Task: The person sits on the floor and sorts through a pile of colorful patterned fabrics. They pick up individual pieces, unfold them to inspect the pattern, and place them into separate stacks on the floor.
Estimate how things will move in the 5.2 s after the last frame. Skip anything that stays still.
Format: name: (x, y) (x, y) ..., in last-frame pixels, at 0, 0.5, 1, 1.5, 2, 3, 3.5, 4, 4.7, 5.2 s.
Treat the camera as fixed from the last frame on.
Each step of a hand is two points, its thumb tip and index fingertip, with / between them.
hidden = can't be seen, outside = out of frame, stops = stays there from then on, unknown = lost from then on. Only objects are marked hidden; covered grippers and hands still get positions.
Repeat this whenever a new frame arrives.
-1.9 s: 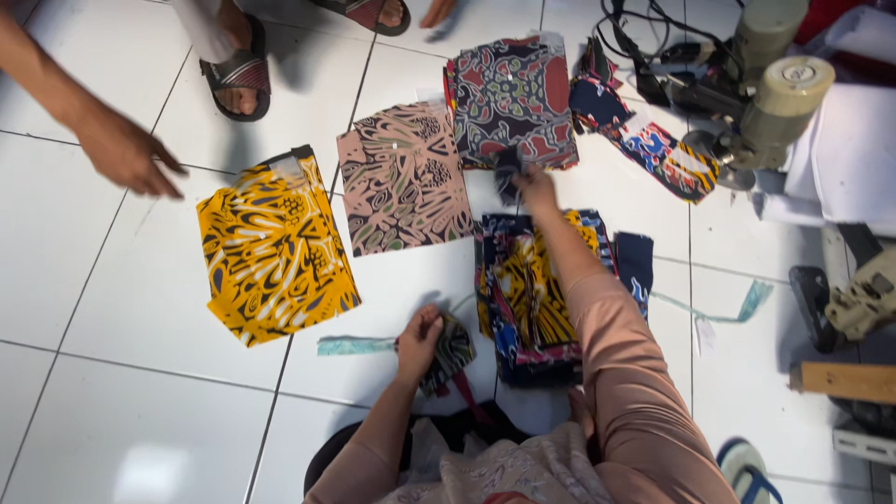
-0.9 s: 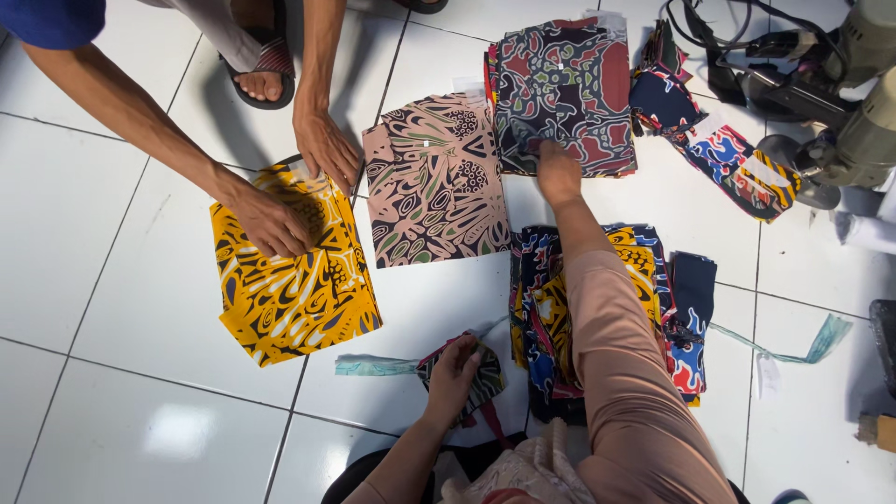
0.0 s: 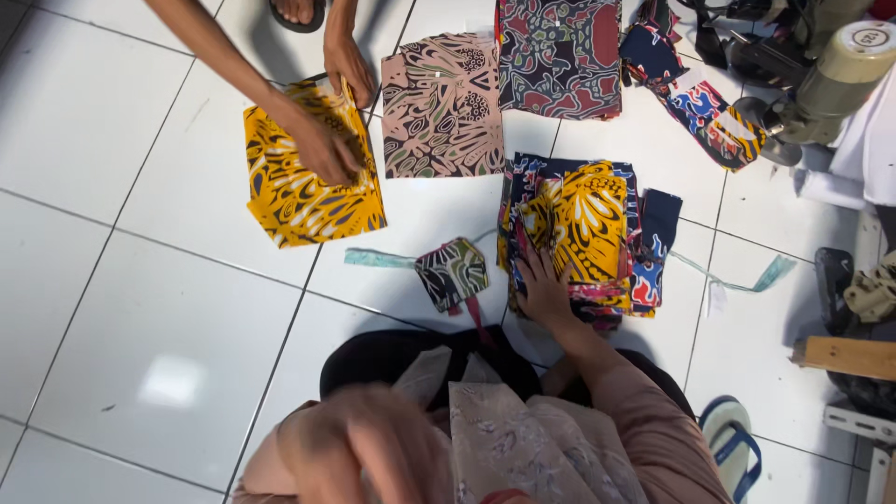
pink patterned fabric panel: (441, 109) (441, 109) (441, 109) (441, 109) (441, 109) (441, 109) (441, 109) (441, 109) (514, 60) (489, 117)
small green patterned fabric piece: (452, 273) (452, 273) (452, 273) (452, 273) (452, 273) (471, 245) (480, 243) (484, 248) (478, 239) (478, 239)
left hand: (314, 493)/(337, 491) outside (362, 295)/(368, 283) (388, 318)/(379, 312) (385, 314)/(377, 308) (390, 318)/(382, 310) (391, 318)/(382, 311) (357, 293)/(363, 293) (360, 343)/(332, 320) (353, 340)/(324, 315)
right hand: (518, 296)/(519, 262) (523, 295)/(530, 256) (513, 298)/(501, 268) (534, 267)/(528, 244) (536, 269)/(535, 243) (460, 289)/(463, 258) (479, 285)/(480, 258) (481, 283)/(483, 259) (507, 129)/(510, 110) (497, 194)/(499, 190)

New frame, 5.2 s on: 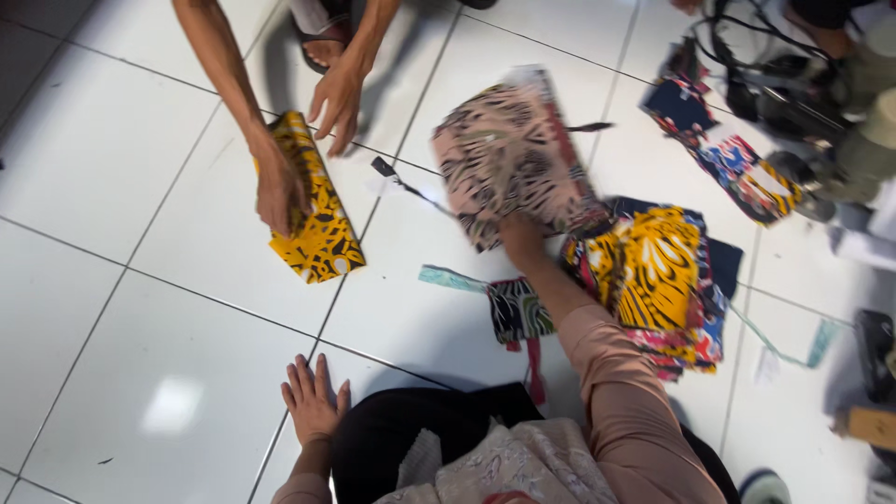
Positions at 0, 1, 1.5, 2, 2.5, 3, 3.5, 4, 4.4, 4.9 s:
pink patterned fabric panel: (507, 162) (444, 186) (407, 239) (407, 239) (407, 239) (407, 239) (407, 239) (407, 239) (283, 219) (292, 278)
orange-yellow butterfly fabric panel: (311, 207) (311, 207) (311, 207) (311, 207) (311, 207) (311, 207) (311, 207) (311, 207) (338, 234) (288, 207)
maroon and gray fabric panel: hidden (420, 234) (482, 190) (482, 190) (482, 190) (478, 205) (455, 201) (431, 216) (431, 239) (367, 250)
left hand: (348, 382)/(319, 354) (426, 243)/(425, 238) (415, 248)/(422, 236) (364, 281)/(359, 278) (335, 357)/(303, 335) (343, 308)/(341, 306) (438, 286)/(426, 286) (421, 283)/(430, 284) (377, 268)/(344, 262) (356, 304)/(350, 303)
right hand: (505, 232)/(508, 227) (483, 238)/(484, 228) (492, 342)/(488, 328) (496, 359)/(495, 340) (502, 350)/(503, 331) (530, 241)/(540, 227) (536, 237)/(546, 226) (439, 309)/(442, 291) (465, 271)/(460, 255) (403, 283)/(389, 233)

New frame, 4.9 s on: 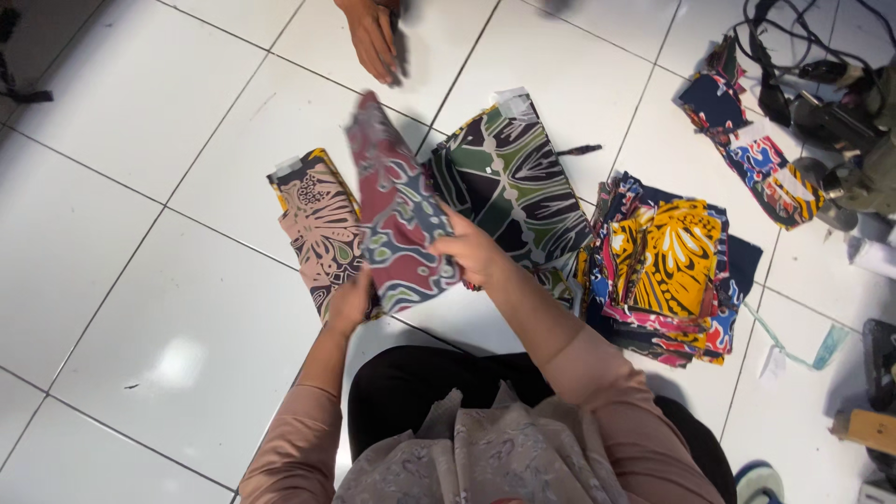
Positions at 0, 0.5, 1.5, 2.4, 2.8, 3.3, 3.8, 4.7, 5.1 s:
pink patterned fabric panel: (323, 234) (283, 255) (283, 255) hidden hidden hidden hidden hidden hidden
orange-yellow butterfly fabric panel: (319, 162) (368, 255) (368, 255) (368, 255) (368, 255) (368, 255) hidden hidden hidden
maroon and gray fabric panel: (399, 213) (300, 230) (308, 234) (308, 234) (308, 234) (308, 234) (308, 234) hidden hidden
green patterned fabric panel: (510, 182) (510, 182) (510, 182) (465, 194) (447, 196) (411, 208) (370, 235) (331, 222) (339, 225)
small green patterned fabric piece: (554, 284) (518, 261) hidden hidden hidden hidden hidden hidden hidden
small black and gold fabric piece: hidden hidden (500, 285) (445, 224) (441, 224) hidden hidden hidden hidden
left hand: (376, 270)/(368, 268) (349, 245)/(340, 237) (483, 255)/(487, 275) (461, 235)/(457, 211) (454, 219)/(461, 221) (425, 253)/(405, 248) (358, 246)/(340, 222) (333, 274)/(319, 266) (350, 272)/(340, 266)
right hand: (433, 250)/(421, 199) (509, 281)/(513, 271) (513, 278)/(511, 279) (542, 239)/(553, 235) (506, 252)/(506, 247) (448, 236)/(462, 220) (390, 238)/(389, 187) (379, 311)/(375, 287) (375, 278)/(380, 276)

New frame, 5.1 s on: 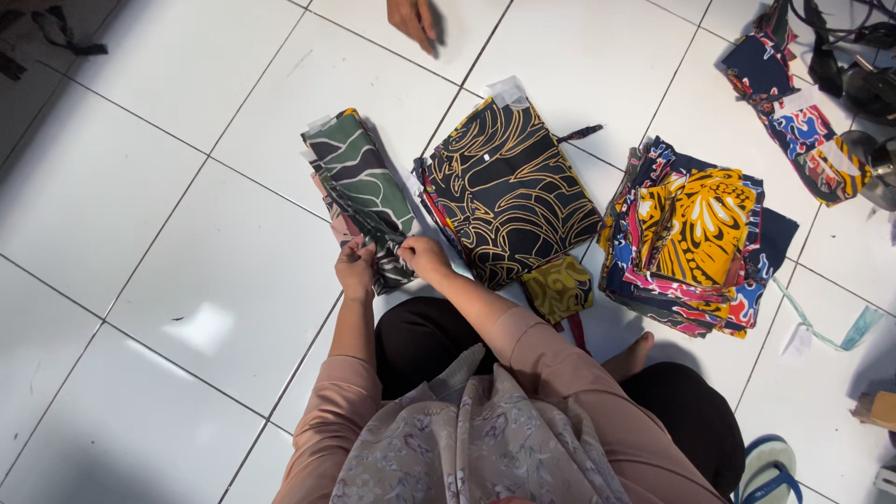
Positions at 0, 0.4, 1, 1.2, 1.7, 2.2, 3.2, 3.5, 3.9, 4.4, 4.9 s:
green patterned fabric panel: (361, 193) (386, 201) (394, 191) (389, 193) (384, 191) (394, 194) (375, 204) (381, 213) (362, 215) (345, 177) (345, 177)
black and gold fabric panel: (510, 189) (510, 189) (510, 189) (510, 189) (510, 189) (510, 189) (510, 189) (510, 189) (510, 189) (510, 189) (494, 161)
small black and gold fabric piece: hidden (370, 211) (391, 225) (400, 240) (395, 242) (388, 243) (341, 317) (351, 320) (347, 320) (344, 256) (450, 170)
left hand: (371, 242)/(362, 236) (365, 235)/(356, 234) (382, 233)/(386, 232) (384, 241)/(379, 235) (391, 240)/(394, 230) (368, 249)/(374, 242) (321, 319)/(326, 318) (333, 322)/(337, 323) (331, 322)/(332, 323) (338, 258)/(331, 250) (449, 179)/(436, 182)
right hand: (396, 248)/(401, 247) (461, 225)/(458, 221) (414, 224)/(409, 224) (412, 232)/(411, 233) (422, 228)/(421, 227) (438, 229)/(431, 227) (389, 264)/(399, 249) (419, 241)/(430, 223) (386, 224)/(383, 186) (578, 203)/(591, 180) (566, 201)/(580, 198)

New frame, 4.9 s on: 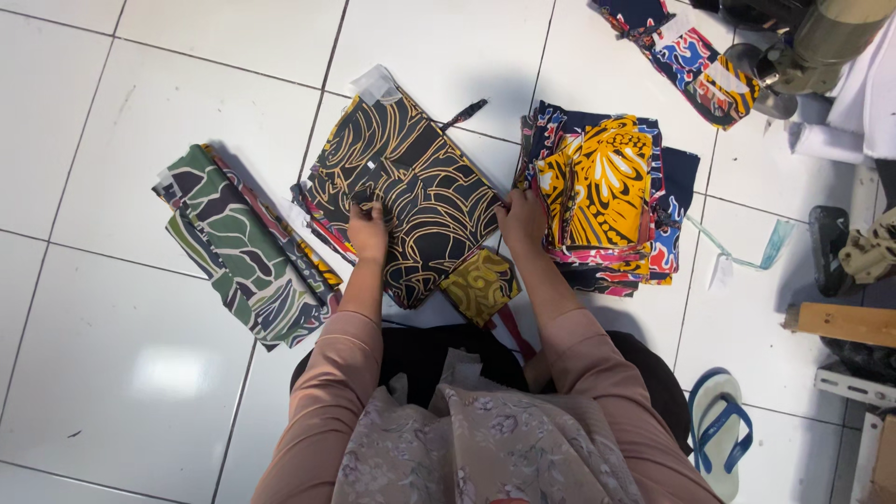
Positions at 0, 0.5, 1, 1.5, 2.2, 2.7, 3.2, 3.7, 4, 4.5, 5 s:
black and gold fabric panel: (406, 189) (404, 178) (413, 174) (388, 182) (362, 208) (237, 200) (251, 216) stops
mustard and purple fabric panel: hidden hidden hidden (419, 158) (419, 158) (419, 158) (419, 158) (419, 158) (419, 158) (419, 158) (384, 180)
small black and gold fabric piece: (378, 189) (390, 173) (397, 178) hidden hidden hidden hidden hidden hidden hidden hidden
small mustard fabric piece: (480, 284) (480, 284) (480, 284) (480, 284) (480, 284) (480, 284) (477, 244) (483, 248) (479, 248) (437, 197) (398, 215)
left hand: (377, 201)/(365, 206) (395, 177)/(370, 179) (405, 197)/(381, 187) (353, 209)/(377, 210) (357, 226)/(376, 227) (271, 254)/(222, 233) (426, 235)/(426, 222) (447, 251)/(448, 245) (453, 255)/(454, 250) (410, 211)/(414, 209) (384, 210)/(371, 207)
right hand: (498, 204)/(511, 200) (499, 205)/(507, 200) (500, 208)/(505, 202) (444, 238)/(431, 219) (393, 231)/(379, 212) (318, 251)/(316, 208) (480, 270)/(491, 260) (490, 279)/(487, 276) (473, 270)/(480, 264) (480, 200)/(478, 187) (473, 199)/(485, 177)

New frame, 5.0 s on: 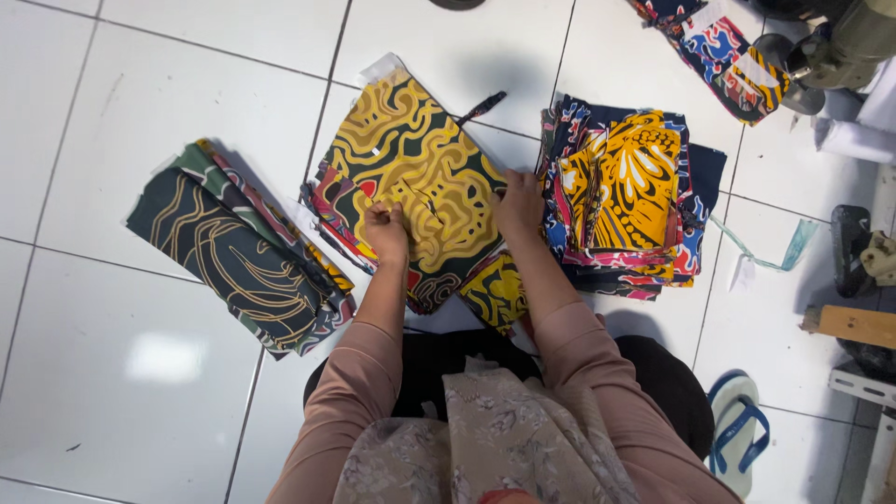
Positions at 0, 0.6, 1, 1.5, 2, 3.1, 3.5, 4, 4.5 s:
mustard and purple fabric panel: (409, 179) (422, 169) (401, 171) (385, 198) (234, 176) (274, 216) stops
small mustard fabric piece: (417, 213) (444, 198) hidden hidden hidden hidden hidden hidden hidden
small yellow and black fabric piece: (496, 290) (496, 290) (496, 290) (496, 290) hidden (486, 257) (489, 258) (474, 229) (429, 216)
left hand: (399, 205)/(386, 202) (427, 210)/(420, 201) (381, 198)/(395, 195) (392, 217)/(393, 219) (254, 205)/(206, 182) (455, 260)/(455, 248) (449, 268)/(462, 256) (450, 219)/(449, 209) (403, 202)/(384, 196)
right hand: (491, 196)/(505, 173) (516, 194)/(522, 192) (425, 275)/(425, 264) (422, 224)/(410, 196) (329, 219)/(319, 162) (480, 291)/(484, 285) (491, 285)/(487, 281) (500, 226)/(496, 212) (448, 220)/(450, 208)

